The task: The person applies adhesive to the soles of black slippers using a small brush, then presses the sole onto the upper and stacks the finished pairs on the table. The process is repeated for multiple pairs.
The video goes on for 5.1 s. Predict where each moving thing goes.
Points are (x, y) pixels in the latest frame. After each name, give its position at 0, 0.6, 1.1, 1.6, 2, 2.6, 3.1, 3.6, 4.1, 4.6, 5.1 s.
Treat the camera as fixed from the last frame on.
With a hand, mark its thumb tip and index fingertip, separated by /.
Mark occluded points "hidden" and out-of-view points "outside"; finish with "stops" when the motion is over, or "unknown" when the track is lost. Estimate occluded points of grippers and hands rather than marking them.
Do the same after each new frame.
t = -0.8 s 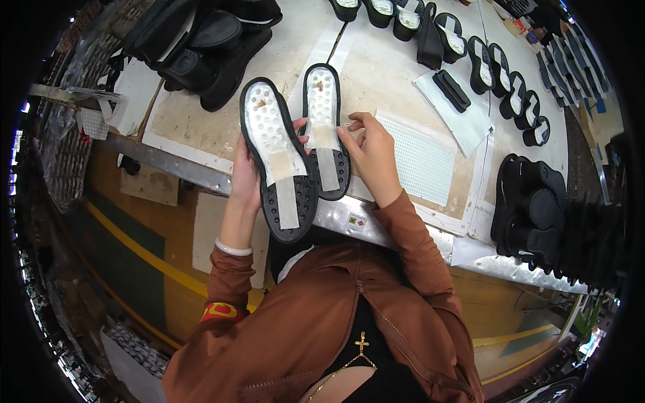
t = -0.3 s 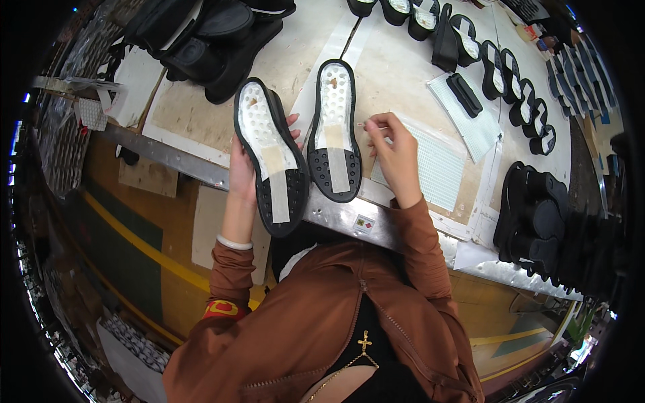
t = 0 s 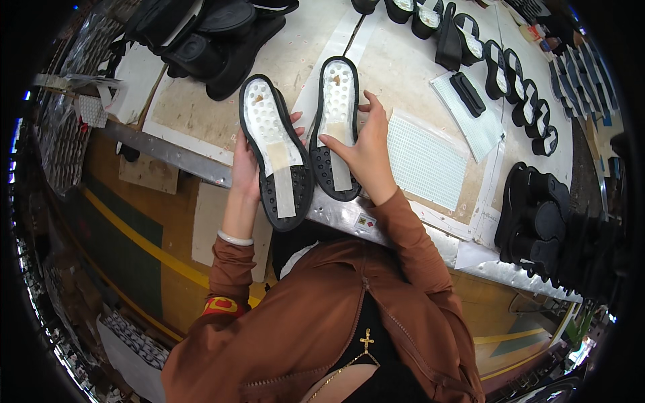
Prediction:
black slipper sole with white inner lining: (275, 153) (288, 151) (322, 130) (402, 220) (434, 216) (551, 230) (555, 233) (557, 233) hidden hidden hidden
black slipper sole with white inner lining: (337, 129) (335, 126) (468, 97) (439, 190) (442, 188) (560, 212) (565, 229) (566, 232) (583, 245) stops
left hand: (243, 121)/(282, 107) (256, 117)/(294, 107) (287, 84)/(339, 77) (423, 160)/(454, 175) (437, 127)/(451, 160) (569, 190)/(556, 172) (477, 153)/(475, 157) (371, 97)/(379, 94) (156, 63)/(130, 47) (157, 17)/(128, 25) (190, 18)/(162, 9)
right hand: (325, 137)/(367, 94) (318, 132)/(351, 98) (456, 112)/(503, 90) (450, 196)/(449, 202) (446, 255)/(452, 228) (546, 279)/(550, 251) (564, 263)/(559, 255) (561, 262)/(568, 258) (572, 278)/(583, 276) (537, 243)/(553, 237) (525, 240)/(536, 234)

